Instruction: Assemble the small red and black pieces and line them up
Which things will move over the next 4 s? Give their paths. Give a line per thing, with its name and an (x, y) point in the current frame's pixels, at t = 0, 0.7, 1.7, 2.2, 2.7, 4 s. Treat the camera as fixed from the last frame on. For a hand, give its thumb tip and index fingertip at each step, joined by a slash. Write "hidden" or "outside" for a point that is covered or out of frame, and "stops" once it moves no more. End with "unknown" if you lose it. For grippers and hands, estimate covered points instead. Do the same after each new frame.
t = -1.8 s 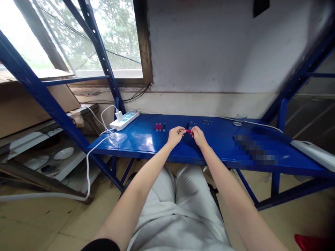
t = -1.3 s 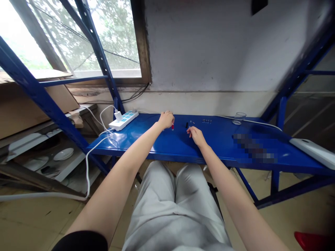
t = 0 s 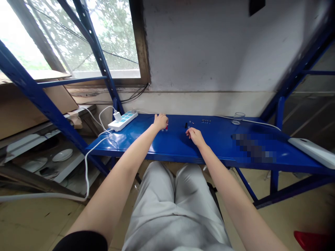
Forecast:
small black connector piece: (186, 125) (186, 125) (186, 125) (186, 125) (180, 129) (179, 129)
left hand: (167, 124)/(167, 125) (182, 126)/(185, 125) (177, 132)/(180, 131) (177, 133)/(181, 132) (177, 131)/(178, 124) (174, 130)/(175, 130)
right hand: (190, 130)/(187, 134) (193, 130)/(191, 128) (194, 130)/(193, 129) (185, 130)/(190, 128) (181, 131)/(181, 131) (183, 130)/(182, 129)

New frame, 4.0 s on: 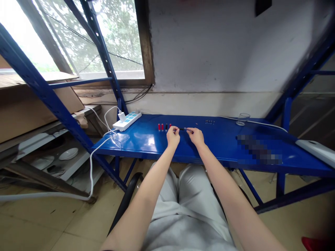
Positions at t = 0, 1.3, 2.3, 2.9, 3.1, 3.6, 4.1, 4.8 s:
small black connector piece: (183, 129) (186, 129) (185, 129) (185, 129) (185, 129) (185, 129) (186, 128) (175, 127)
left hand: (177, 130)/(178, 130) (182, 132)/(184, 125) (182, 135)/(183, 125) (181, 135)/(183, 126) (181, 135)/(183, 126) (182, 135)/(184, 126) (182, 135)/(186, 126) (169, 131)/(170, 129)
right hand: (187, 131)/(185, 129) (189, 131)/(188, 128) (186, 132)/(186, 128) (186, 132)/(185, 128) (186, 132)/(185, 128) (186, 133)/(187, 129) (186, 132)/(187, 130) (175, 131)/(176, 130)

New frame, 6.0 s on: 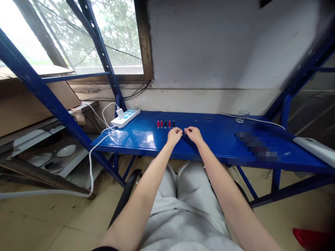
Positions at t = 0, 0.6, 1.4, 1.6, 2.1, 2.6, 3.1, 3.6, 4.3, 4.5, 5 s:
small black connector piece: (174, 123) (174, 123) (174, 123) (174, 123) (174, 123) (173, 124) (181, 127) stops
left hand: (181, 132)/(182, 133) (181, 132)/(182, 134) (179, 131)/(181, 133) (172, 126)/(174, 128) (167, 125)/(169, 127) (167, 125)/(169, 127) (181, 126)/(181, 124) (179, 125)/(180, 124) (180, 126)/(181, 127) (179, 125)/(181, 128) (178, 124)/(181, 132)
right hand: (185, 130)/(184, 134) (184, 131)/(185, 136) (183, 131)/(185, 136) (182, 132)/(182, 133) (174, 129)/(176, 129) (173, 128)/(174, 128) (182, 129)/(182, 129) (189, 123)/(185, 127) (188, 123)/(186, 131) stops

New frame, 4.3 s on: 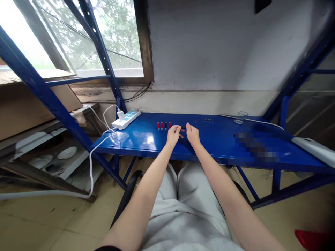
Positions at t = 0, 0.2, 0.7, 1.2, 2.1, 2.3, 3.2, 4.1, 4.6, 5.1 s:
small black connector piece: (183, 128) (183, 127) (182, 128) (184, 127) (183, 126) (183, 127) (182, 126) (180, 128) (191, 122) (191, 122)
right hand: (188, 124)/(187, 132) (188, 124)/(187, 132) (187, 124)/(187, 133) (190, 123)/(189, 132) (190, 123)/(188, 131) (189, 123)/(188, 131) (186, 124)/(185, 130) (178, 133)/(178, 134) (189, 124)/(190, 126) (190, 125)/(191, 125)

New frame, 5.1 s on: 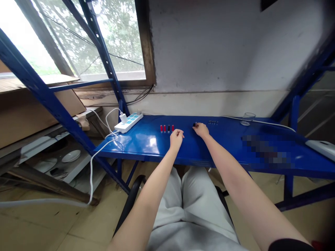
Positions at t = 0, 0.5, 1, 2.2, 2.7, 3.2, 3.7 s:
small red connector piece: (173, 128) (173, 128) (173, 128) (175, 128) (184, 130) (186, 131) (189, 131)
left hand: (182, 132)/(184, 133) (179, 131)/(181, 132) (167, 131)/(169, 131) (167, 130)/(169, 131) (182, 130)/(184, 129) (183, 130)/(183, 130) (187, 131)/(187, 130)
right hand: (194, 128)/(195, 128) (196, 129)/(196, 129) (198, 131)/(199, 129) (174, 131)/(173, 130) (186, 132)/(181, 128) (192, 131)/(188, 127) (193, 126)/(190, 133)

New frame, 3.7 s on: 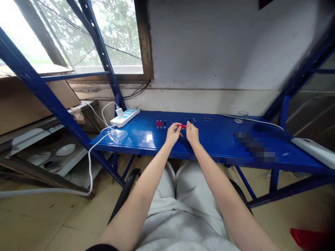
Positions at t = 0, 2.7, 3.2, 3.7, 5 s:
small red connector piece: (183, 126) (182, 127) (193, 126) (193, 125) (190, 124)
right hand: (188, 122)/(185, 129) (181, 129)/(182, 130) (190, 128)/(190, 130) (190, 126)/(192, 127) (192, 127)/(194, 128)

